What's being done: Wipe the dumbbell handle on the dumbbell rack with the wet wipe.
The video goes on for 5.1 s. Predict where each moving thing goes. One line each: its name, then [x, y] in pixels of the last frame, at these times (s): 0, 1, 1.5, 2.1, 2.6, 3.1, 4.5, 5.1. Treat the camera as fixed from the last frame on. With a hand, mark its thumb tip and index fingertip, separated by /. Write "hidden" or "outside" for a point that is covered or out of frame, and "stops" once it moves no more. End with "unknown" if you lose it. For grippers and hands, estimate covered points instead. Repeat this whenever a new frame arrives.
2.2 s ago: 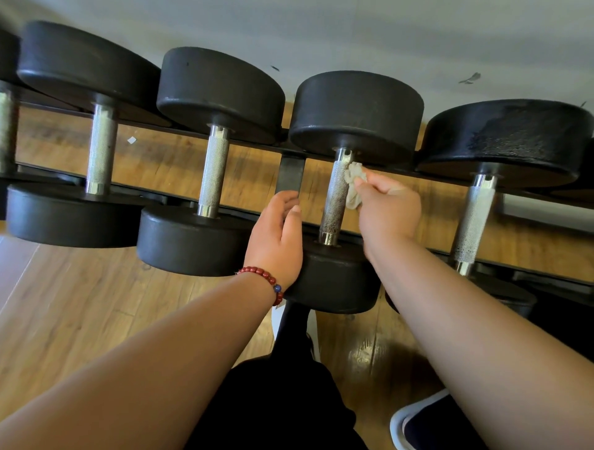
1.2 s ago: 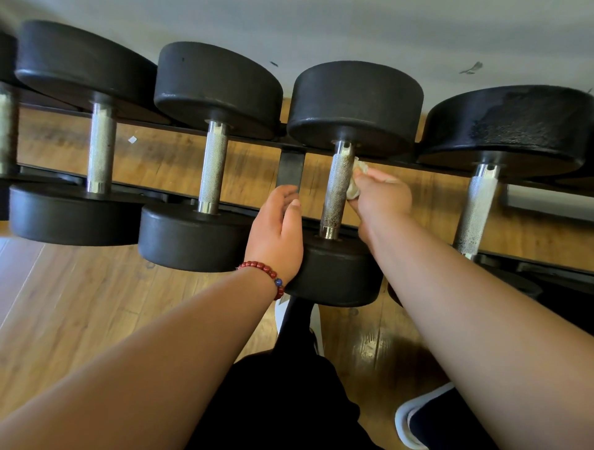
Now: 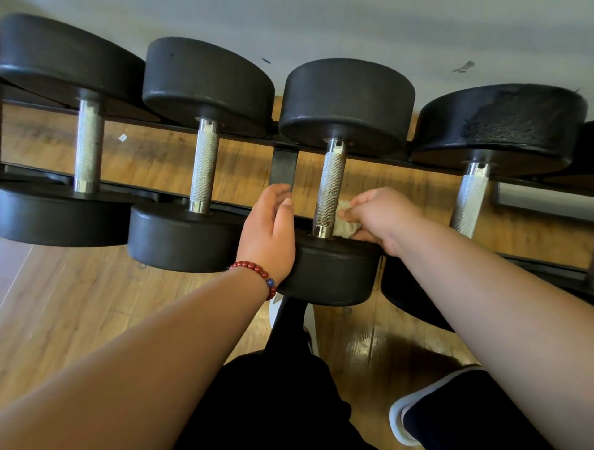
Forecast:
crumpled white wet wipe: [345, 220] [318, 188] [319, 170] [320, 161] [319, 162] [316, 177] [320, 166] [312, 196]
left hand: [284, 199]/[291, 184] [319, 179]/[323, 167] [321, 163]/[329, 157] [321, 150]/[332, 152] [318, 153]/[328, 154] [315, 170]/[326, 171] [317, 157]/[325, 157] [315, 192]/[323, 192]
right hand: [335, 215]/[338, 206] [332, 178]/[330, 164] [345, 203]/[346, 191] [347, 208]/[341, 201] [347, 208]/[341, 203] stops

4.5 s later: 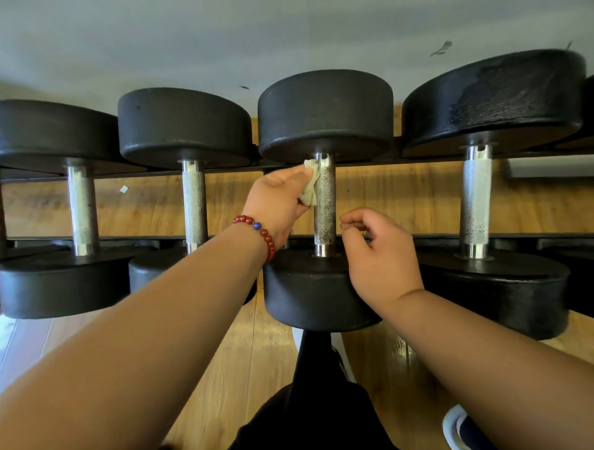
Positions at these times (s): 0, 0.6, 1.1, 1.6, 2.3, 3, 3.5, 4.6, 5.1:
crumpled white wet wipe: [310, 182] [307, 215] [308, 244] [311, 245] [319, 242] [318, 242] [310, 249] [317, 247] [317, 241]
left hand: [305, 174]/[313, 172] [310, 210]/[317, 208] [318, 238]/[321, 238] [316, 240]/[313, 244] [325, 242]/[318, 232] [308, 235]/[307, 214] [271, 238]/[293, 224] [269, 241]/[296, 232] [270, 241]/[295, 232]
right hand: [345, 223]/[336, 221] [347, 223]/[336, 221] [348, 223]/[336, 222] [348, 222]/[337, 220] [344, 228]/[339, 212] [315, 249]/[302, 224] [318, 248]/[310, 247] [334, 238]/[307, 236] [337, 241]/[313, 232]

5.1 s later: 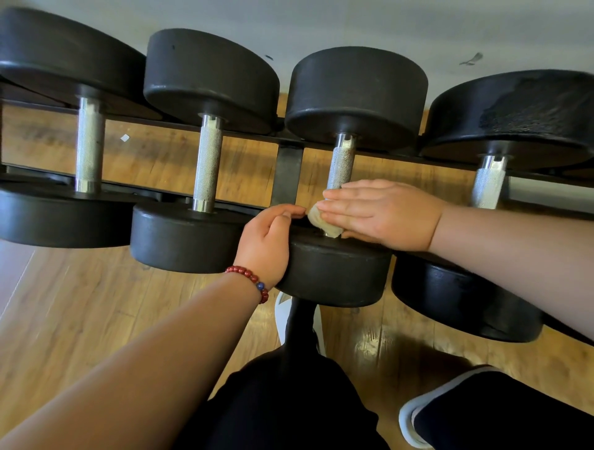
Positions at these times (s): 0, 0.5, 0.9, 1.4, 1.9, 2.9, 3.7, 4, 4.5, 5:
crumpled white wet wipe: [324, 220] [325, 172] [332, 152] [335, 152] [325, 181] [165, 106] [90, 63] [102, 93] [177, 143] [197, 141]
left hand: [279, 211]/[305, 207] [292, 196]/[308, 188] [291, 200]/[311, 193] [290, 202]/[310, 196] [289, 200]/[294, 177] [87, 126]/[97, 82] outside/[1, 48] [4, 89]/[31, 74] [125, 148]/[136, 126] [148, 174]/[164, 157]
right hand: [344, 224]/[322, 211] [350, 183]/[329, 170] [356, 170]/[340, 140] [361, 173]/[342, 146] [363, 201]/[336, 171] [242, 138]/[173, 75] [166, 90]/[98, 29] [156, 122]/[109, 73] [206, 172]/[182, 133] [226, 168]/[197, 133]

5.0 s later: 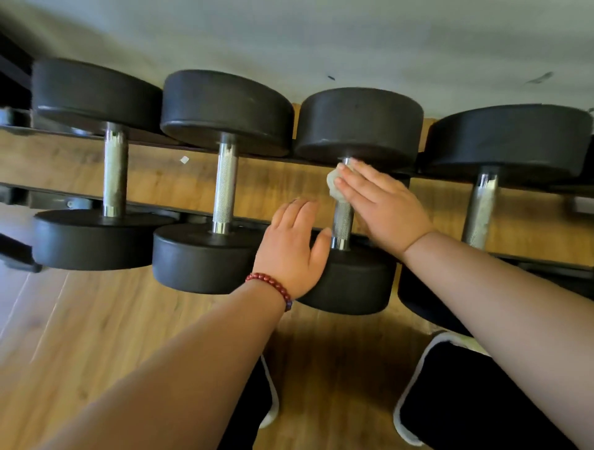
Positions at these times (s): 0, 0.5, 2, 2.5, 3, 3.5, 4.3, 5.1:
crumpled white wet wipe: [338, 183] [331, 201] [339, 185] [332, 209] [336, 191] [334, 201] [346, 218] [335, 201]
left hand: [327, 225]/[318, 203] [322, 229]/[318, 200] [320, 233]/[317, 198] [323, 235]/[315, 202] [321, 236]/[316, 203] [320, 235]/[316, 204] [314, 236]/[311, 205] [313, 237]/[314, 209]
right hand: [364, 207]/[341, 177] [356, 220]/[333, 199] [374, 201]/[340, 180] [354, 225]/[334, 206] [369, 201]/[339, 187] [355, 220]/[335, 206] [369, 242]/[341, 236] [360, 217]/[333, 205]

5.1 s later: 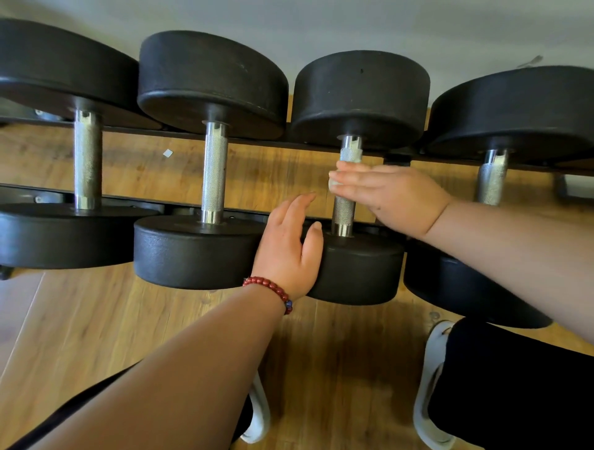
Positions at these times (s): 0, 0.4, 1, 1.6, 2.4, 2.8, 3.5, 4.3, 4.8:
crumpled white wet wipe: [336, 183] [356, 176] [362, 167] [360, 162] [359, 179] [361, 175] [356, 200] [361, 162] [355, 168]
right hand: [364, 199]/[335, 186] [349, 180]/[345, 176] [347, 166]/[349, 163] [348, 154]/[348, 151] [344, 170]/[344, 166] [343, 175]/[342, 168] [338, 204]/[341, 197] [343, 155]/[350, 151] [345, 159]/[352, 152]

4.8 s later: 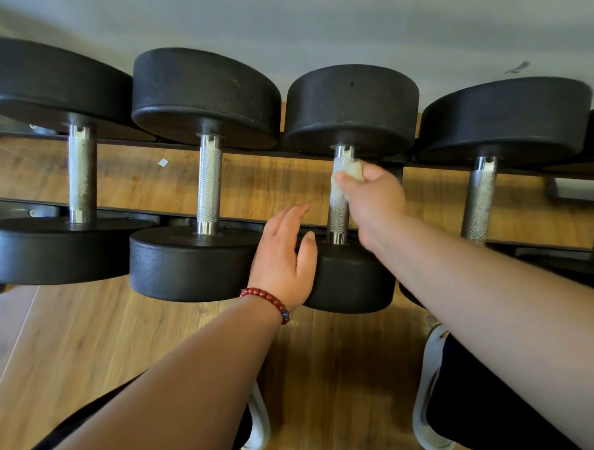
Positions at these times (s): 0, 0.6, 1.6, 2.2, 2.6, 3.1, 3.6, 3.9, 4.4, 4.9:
crumpled white wet wipe: [348, 176] [365, 200] [315, 178] [339, 179] [338, 171] [339, 161] [337, 164] [332, 186] [329, 201] [332, 176]
left hand: [309, 231]/[309, 201] [315, 216]/[312, 192] [310, 168]/[315, 169] [345, 175]/[348, 183] [347, 165]/[348, 178] [347, 149]/[344, 164] [337, 150]/[342, 160] [336, 178]/[341, 181] [338, 191]/[340, 197] [338, 165]/[340, 170]
right hand: [338, 168]/[345, 160] [360, 180]/[357, 174] [357, 204]/[359, 188] [354, 208]/[356, 190] [354, 211]/[354, 191] stops

